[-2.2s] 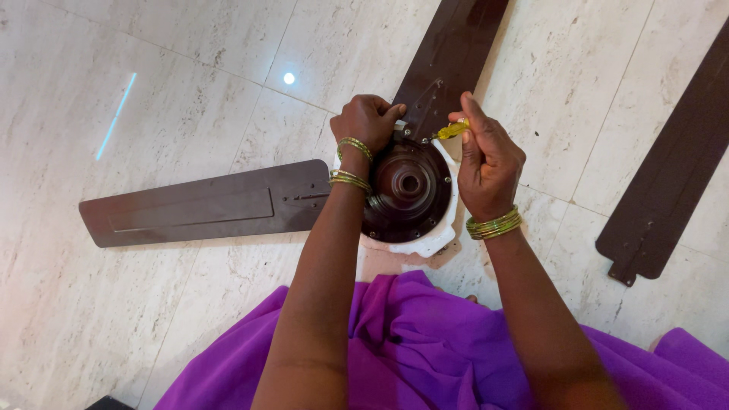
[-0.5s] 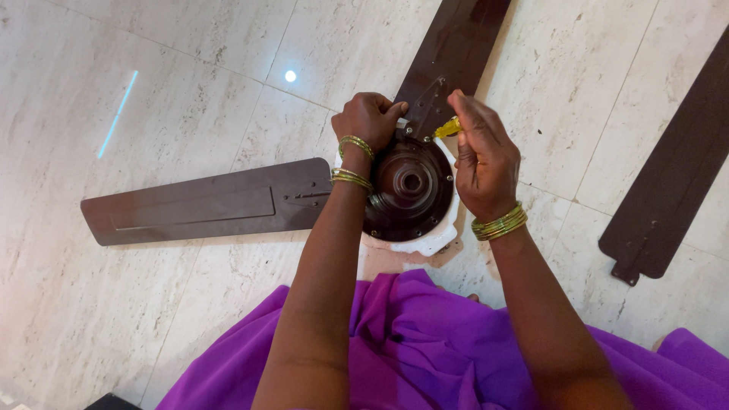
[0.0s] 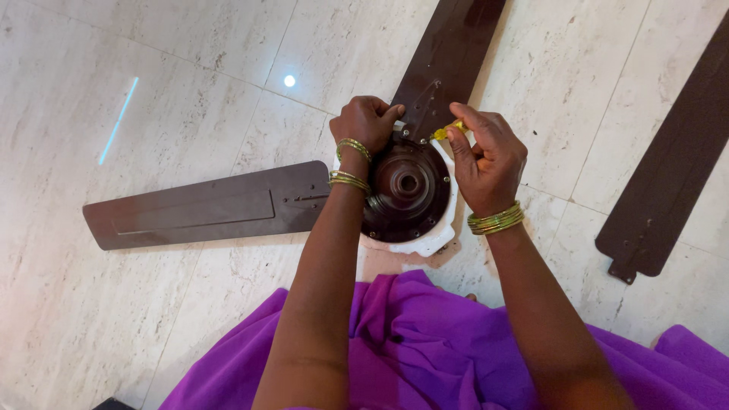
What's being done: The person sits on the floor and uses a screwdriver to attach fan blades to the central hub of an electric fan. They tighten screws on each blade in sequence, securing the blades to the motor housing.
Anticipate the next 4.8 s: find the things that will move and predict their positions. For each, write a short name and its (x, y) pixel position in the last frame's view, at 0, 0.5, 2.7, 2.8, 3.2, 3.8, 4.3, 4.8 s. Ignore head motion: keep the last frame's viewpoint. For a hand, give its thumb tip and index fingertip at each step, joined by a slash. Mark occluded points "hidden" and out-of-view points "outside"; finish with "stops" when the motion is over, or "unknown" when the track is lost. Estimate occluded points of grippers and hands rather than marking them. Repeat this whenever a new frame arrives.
yellow-handled screwdriver: (448, 132) (506, 118) (616, 167) (613, 171) (629, 159) (556, 146) (485, 124) (440, 104)
left hand: (403, 109)/(391, 120) (395, 102)/(384, 107) unknown
right hand: (450, 124)/(455, 102) (529, 108)/(543, 83) (683, 150)/(690, 134) (682, 151)/(691, 136) (707, 144)/(724, 118) (597, 122)/(598, 114) (502, 108)/(507, 101) (449, 89)/(458, 81)

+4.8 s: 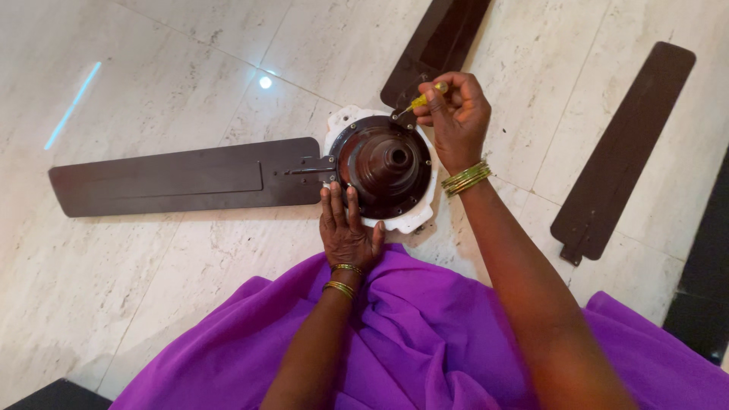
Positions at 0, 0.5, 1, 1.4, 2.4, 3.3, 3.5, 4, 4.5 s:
yellow-handled screwdriver: (421, 100) (416, 103) (411, 101) (410, 96) (401, 100) (401, 98) (404, 102) (404, 109) (404, 108)
right hand: (430, 88)/(437, 83) (423, 89)/(429, 85) (423, 97)/(412, 60) (423, 91)/(411, 56) (408, 84)/(405, 65) (410, 90)/(402, 63) (408, 93)/(409, 65) (410, 89)/(407, 67) (412, 98)/(407, 75)

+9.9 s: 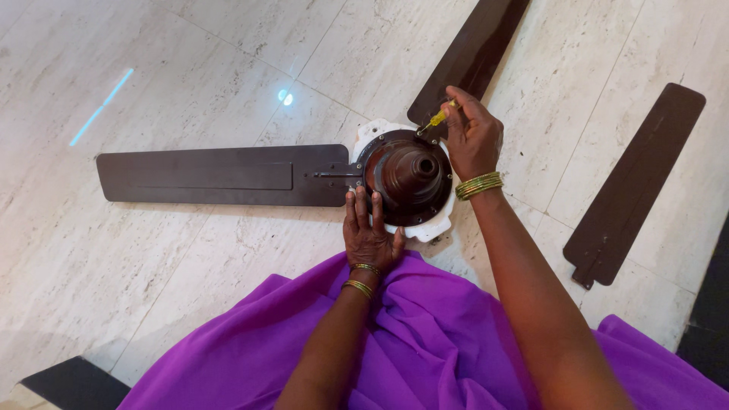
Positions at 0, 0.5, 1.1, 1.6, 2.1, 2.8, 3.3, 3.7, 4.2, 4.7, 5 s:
right hand: (448, 103)/(451, 88) (435, 107)/(436, 71) (446, 110)/(443, 79) (428, 111)/(432, 86) (443, 108)/(443, 86) (446, 113)/(444, 85) (443, 113)/(443, 84) (445, 115)/(440, 87) (435, 113)/(440, 92) (426, 104)/(445, 107) (438, 106)/(449, 111)

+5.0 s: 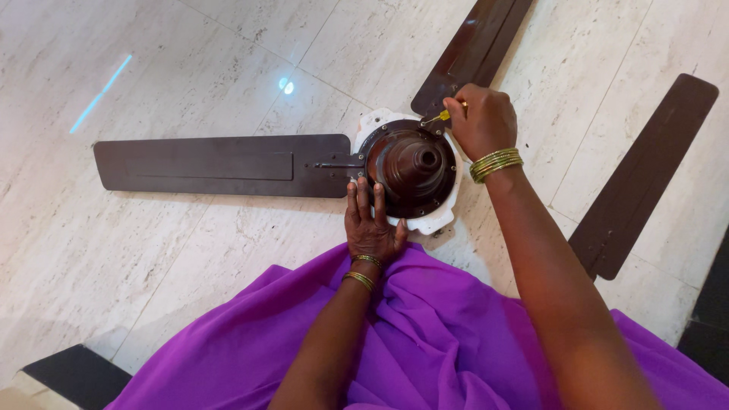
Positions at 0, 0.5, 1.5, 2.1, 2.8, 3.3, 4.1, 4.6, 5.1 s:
yellow-handled screwdriver: (444, 115) (440, 116) (434, 112) (443, 110) (433, 106) (431, 108) (435, 114) hidden hidden
right hand: (445, 99)/(457, 105) (445, 116)/(448, 108) (438, 99)/(441, 99) (447, 105)/(455, 106) (438, 103)/(426, 93) (433, 100)/(443, 100) (434, 114)/(453, 105) (443, 104)/(451, 95) (437, 103)/(446, 97)

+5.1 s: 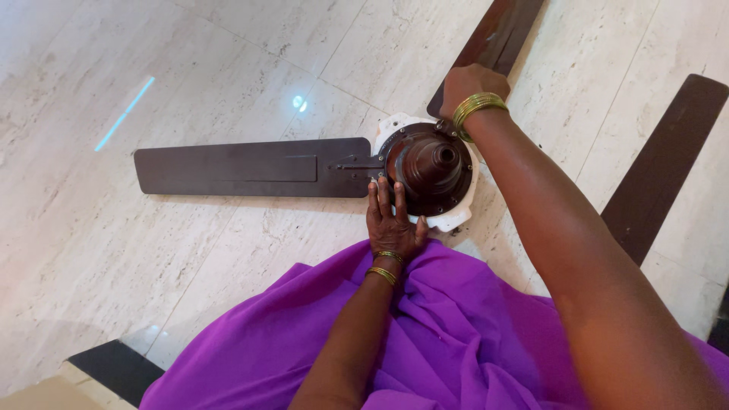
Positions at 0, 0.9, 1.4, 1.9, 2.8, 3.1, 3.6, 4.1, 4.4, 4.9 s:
yellow-handled screwdriver: hidden hidden hidden hidden hidden hidden (494, 118) (503, 132) (506, 132) (498, 131)
right hand: (453, 105)/(461, 99) (447, 108)/(449, 97) (434, 106)/(435, 105) (448, 116)/(450, 105) (453, 112)/(458, 104) (457, 103)/(462, 99) (502, 121)/(506, 113) (501, 136)/(508, 126) (501, 133)/(507, 125) (493, 131)/(496, 123)

